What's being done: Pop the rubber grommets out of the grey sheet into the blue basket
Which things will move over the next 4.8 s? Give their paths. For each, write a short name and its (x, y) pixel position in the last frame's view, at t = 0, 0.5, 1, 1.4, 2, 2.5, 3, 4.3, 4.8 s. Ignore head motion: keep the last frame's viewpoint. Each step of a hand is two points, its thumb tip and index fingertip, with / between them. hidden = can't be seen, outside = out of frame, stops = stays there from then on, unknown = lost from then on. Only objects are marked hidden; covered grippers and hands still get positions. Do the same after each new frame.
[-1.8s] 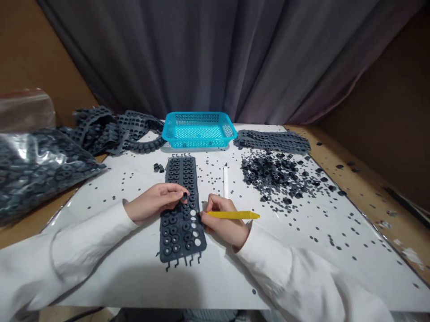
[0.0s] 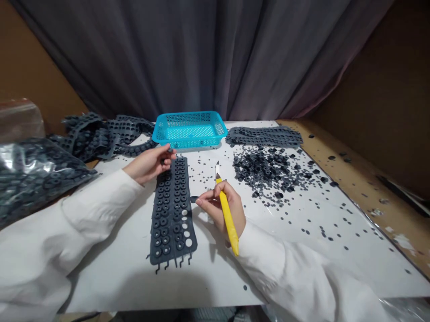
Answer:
yellow craft knife: (228, 216) (256, 174) (246, 178) (244, 180) (232, 195) (228, 200) (220, 201) stops
black rubber grommet: (171, 150) (181, 130) (189, 148) (189, 128) stops
thin black rubber scrap: (193, 199) (251, 156) hidden hidden hidden hidden hidden hidden hidden
black rubber grommet: hidden hidden hidden hidden hidden hidden (186, 206) (171, 195) (167, 187)
left hand: (170, 145)/(175, 152) (179, 123)/(188, 128) (187, 146)/(192, 147) (184, 116)/(183, 110) (183, 198)/(179, 198) (173, 253)/(180, 262) (182, 207)/(185, 204) (180, 194)/(181, 198) (180, 188)/(182, 190)
right hand: (196, 200)/(216, 196) (252, 162)/(263, 163) (240, 168)/(248, 169) (237, 170)/(245, 170) (213, 189)/(203, 189) (208, 201)/(202, 202) (201, 203)/(196, 208) (198, 201)/(198, 212) (199, 203)/(196, 212)

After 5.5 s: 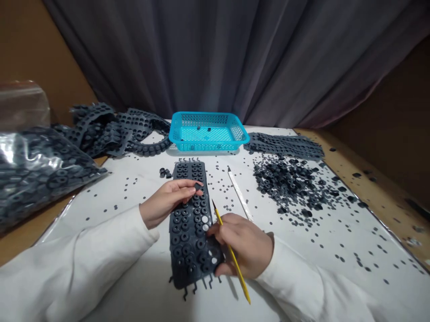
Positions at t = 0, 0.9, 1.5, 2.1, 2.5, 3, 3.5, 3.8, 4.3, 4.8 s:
yellow craft knife: (230, 250) (258, 226) (241, 213) (242, 212) (243, 212) (246, 215) (245, 215) (241, 216) (246, 210) (243, 209)
black rubber grommet: hidden (186, 193) hidden hidden hidden (193, 178) (193, 176) (201, 115) (201, 133) (201, 133)
left hand: (198, 189)/(202, 186) (193, 184)/(195, 190) (203, 212)/(210, 209) (200, 208)/(202, 216) (201, 191)/(200, 193) (193, 174)/(198, 175) (190, 173)/(199, 176) (197, 115)/(202, 116) (211, 157)/(211, 155) (199, 205)/(205, 203)
right hand: (213, 278)/(218, 252) (240, 208)/(226, 200) (225, 210)/(217, 219) (225, 208)/(217, 219) (225, 208)/(217, 218) (229, 213)/(218, 214) (227, 214)/(216, 215) (225, 212)/(215, 215) (223, 209)/(224, 207) (222, 211)/(222, 209)

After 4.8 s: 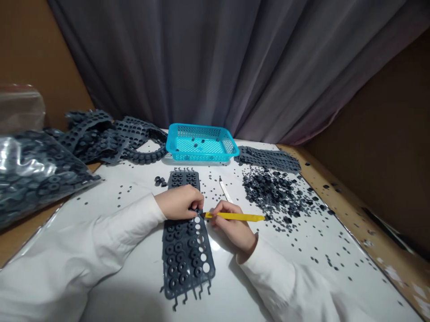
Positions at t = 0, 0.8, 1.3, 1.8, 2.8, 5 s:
yellow craft knife: (234, 216) (232, 214) (233, 214) (233, 220) (243, 220) (208, 226)
black rubber grommet: (200, 213) (202, 214) (188, 201) (191, 193) hidden hidden
left hand: (193, 213)/(199, 212) (197, 208)/(195, 213) (195, 198)/(195, 202) (194, 187)/(198, 187) (187, 151)/(184, 135) outside
right hand: (214, 218)/(215, 217) (213, 215)/(215, 217) (213, 215)/(215, 218) (214, 218)/(215, 219) (222, 200)/(208, 200) outside

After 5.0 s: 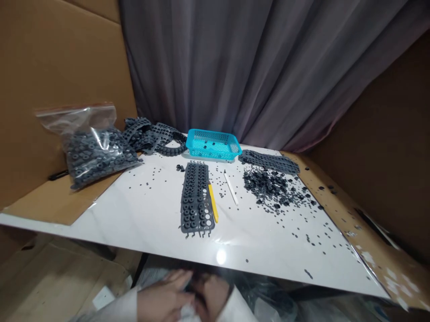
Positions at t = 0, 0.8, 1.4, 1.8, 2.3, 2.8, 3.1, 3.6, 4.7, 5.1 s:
yellow craft knife: (213, 202) (221, 204) (231, 176) (230, 180) (230, 182) (231, 180) (228, 180) (229, 178) (209, 195) (209, 195)
thin white blade tool: (230, 187) (230, 187) (230, 187) (230, 187) (230, 187) (230, 187) (230, 187) (230, 187) (231, 194) (245, 172)
left hand: (183, 309)/(193, 298) (200, 232)/(210, 228) (204, 188)/(207, 186) stops
right hand: (186, 315)/(185, 307) (216, 194)/(217, 199) (220, 169)/(221, 180) (214, 177)/(215, 183) (214, 178)/(217, 187) (214, 177)/(217, 186) (213, 179)/(216, 186) (213, 179)/(216, 186) (234, 181)/(229, 185) (225, 173)/(229, 177)

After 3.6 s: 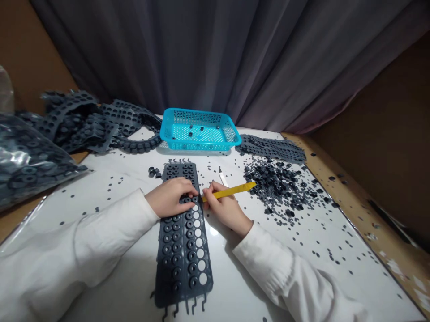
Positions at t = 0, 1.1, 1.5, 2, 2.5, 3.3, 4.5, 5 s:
yellow craft knife: (229, 191) (199, 227) stops
thin white blade tool: (223, 178) (229, 203) (255, 183) (230, 203) (234, 205) (233, 207) (232, 213) (232, 209)
right hand: (204, 189)/(210, 199) (232, 184)/(226, 190) (223, 183)/(229, 188) (202, 203)/(205, 204) (203, 204)/(206, 206) (203, 205)/(205, 206) (203, 207)/(203, 210) (203, 206)/(205, 207)

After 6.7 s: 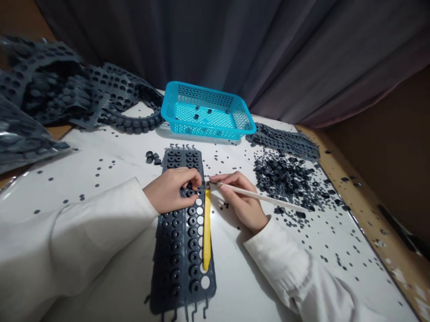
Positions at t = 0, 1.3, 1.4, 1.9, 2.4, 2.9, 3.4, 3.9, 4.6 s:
yellow craft knife: (207, 227) (221, 236) (236, 223) (246, 178) (244, 193) (242, 190) (241, 190) (243, 190) (258, 198)
thin white blade tool: (261, 197) (233, 173) (233, 173) (233, 173) (233, 173) (233, 173) (233, 173) (233, 173) hidden
black rubber grommet: hidden hidden hidden (201, 194) (201, 194) (202, 193) (190, 184) (186, 180) (180, 174)
left hand: (194, 193)/(198, 189) (198, 194)/(203, 191) (198, 194)/(204, 190) (198, 194)/(206, 189) (198, 196)/(205, 189) (199, 192)/(196, 194) (199, 185)/(197, 188) (199, 179)/(196, 181) (197, 177)/(198, 172)
right hand: (221, 186)/(223, 187) (216, 204)/(214, 212) (225, 196)/(229, 202) (222, 187)/(221, 185) (218, 193)/(222, 196) (218, 191)/(221, 195) (218, 192)/(221, 196) (218, 193)/(222, 195) (227, 185)/(223, 176)

